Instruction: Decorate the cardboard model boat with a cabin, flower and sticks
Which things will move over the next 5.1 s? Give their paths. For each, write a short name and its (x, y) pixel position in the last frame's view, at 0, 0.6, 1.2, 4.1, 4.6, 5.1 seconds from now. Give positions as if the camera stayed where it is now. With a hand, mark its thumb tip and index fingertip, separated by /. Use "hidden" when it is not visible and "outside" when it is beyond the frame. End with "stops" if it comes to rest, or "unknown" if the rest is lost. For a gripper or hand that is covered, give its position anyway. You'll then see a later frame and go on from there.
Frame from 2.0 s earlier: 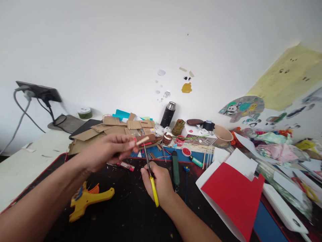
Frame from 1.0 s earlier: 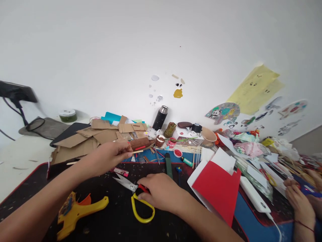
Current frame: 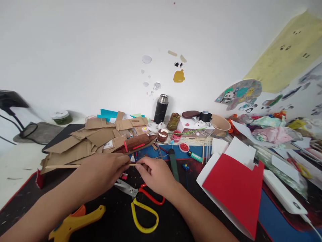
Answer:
long flat wooden stick: (91, 166) (97, 168) (97, 168) hidden hidden (107, 166)
left hand: (126, 163)/(122, 172) (135, 169)/(128, 176) (132, 170)/(126, 176) unknown
right hand: (136, 165)/(136, 168) (138, 170)/(140, 174) (138, 170)/(139, 172) (131, 180)/(134, 186) (130, 182)/(135, 188) (147, 158)/(145, 165)

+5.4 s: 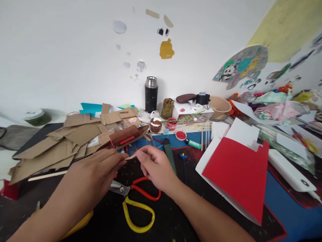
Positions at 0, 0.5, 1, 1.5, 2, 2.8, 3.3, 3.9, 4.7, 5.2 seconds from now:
long flat wooden stick: (83, 169) (94, 175) (86, 172) (95, 170) (106, 171) (103, 160) (81, 161) (75, 162) (86, 155) (95, 150)
small wooden stick piece: hidden hidden (132, 156) (132, 161) (133, 159) (133, 159) (133, 159) (132, 160) (134, 156) (139, 150)
brown cardboard model boat: (124, 138) (124, 138) (124, 138) (124, 138) (124, 138) (124, 138) (124, 138) (122, 139) (127, 144) (131, 149)
left hand: (123, 162)/(129, 161) (129, 161)/(129, 164) (125, 157)/(123, 160) (127, 163)/(125, 171) (132, 161)/(120, 177) (126, 155)/(117, 163) (113, 143)/(112, 134) (110, 144)/(109, 138) unknown
right hand: (133, 150)/(136, 159) (133, 152)/(136, 163) (131, 156)/(137, 159) (128, 159)/(135, 165) (134, 151)/(135, 164) (128, 158)/(134, 160) (128, 156)/(135, 159) (127, 159)/(132, 161) (132, 155)/(136, 159) (138, 150)/(138, 153)

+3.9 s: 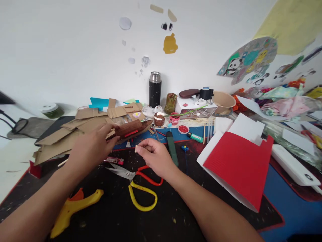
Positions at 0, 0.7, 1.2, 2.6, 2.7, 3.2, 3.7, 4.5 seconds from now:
long flat wooden stick: (87, 149) (96, 142) (104, 138) stops
small wooden stick piece: (136, 149) (139, 145) (143, 139) stops
brown cardboard model boat: (128, 131) (132, 135) (136, 138) (136, 140) stops
right hand: (132, 147)/(137, 150) (137, 144)/(140, 147) (142, 139)/(143, 143) stops

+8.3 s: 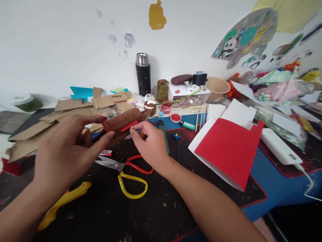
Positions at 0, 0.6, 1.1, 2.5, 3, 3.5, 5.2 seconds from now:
small wooden stick piece: (131, 129) (130, 131) (130, 132) (130, 131) (130, 130) (130, 130) (120, 122)
brown cardboard model boat: (122, 126) (121, 127) (120, 128) (121, 130) (122, 130) (121, 129) (113, 123)
left hand: (111, 128)/(105, 120) (105, 126)/(101, 117) (106, 128)/(102, 116) (106, 129)/(103, 121) (108, 130)/(103, 122) (108, 129)/(102, 121) (97, 122)/(91, 114)

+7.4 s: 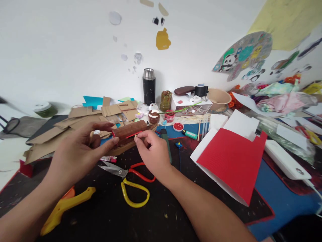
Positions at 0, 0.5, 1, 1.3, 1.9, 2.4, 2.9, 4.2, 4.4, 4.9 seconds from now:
long flat wooden stick: (91, 136) (91, 134) (94, 136) (96, 137) (98, 138) (103, 136) (103, 148) (111, 152) (109, 151) (103, 147)
small wooden stick piece: (136, 136) (136, 136) (140, 133) (139, 133) (137, 135) (136, 137) (134, 139) (127, 147) stops
brown cardboard model boat: (128, 135) (128, 136) (126, 133) (126, 133) (124, 132) (126, 131) (120, 130) stops
left hand: (116, 137)/(111, 128) (117, 135)/(111, 128) (114, 134)/(111, 126) (113, 133)/(114, 126) (111, 135)/(111, 127) (112, 135)/(113, 128) (119, 141)/(122, 141) (126, 149)/(126, 146) (127, 149)/(129, 147) (126, 146)/(123, 148)
right hand: (135, 137)/(135, 140) (135, 137)/(136, 140) (138, 133)/(141, 136) (138, 133)/(140, 137) (135, 136)/(137, 139) (133, 137)/(138, 140) (130, 138)/(137, 141) (121, 146)/(128, 150) (122, 146)/(130, 149) (123, 144)/(129, 147)

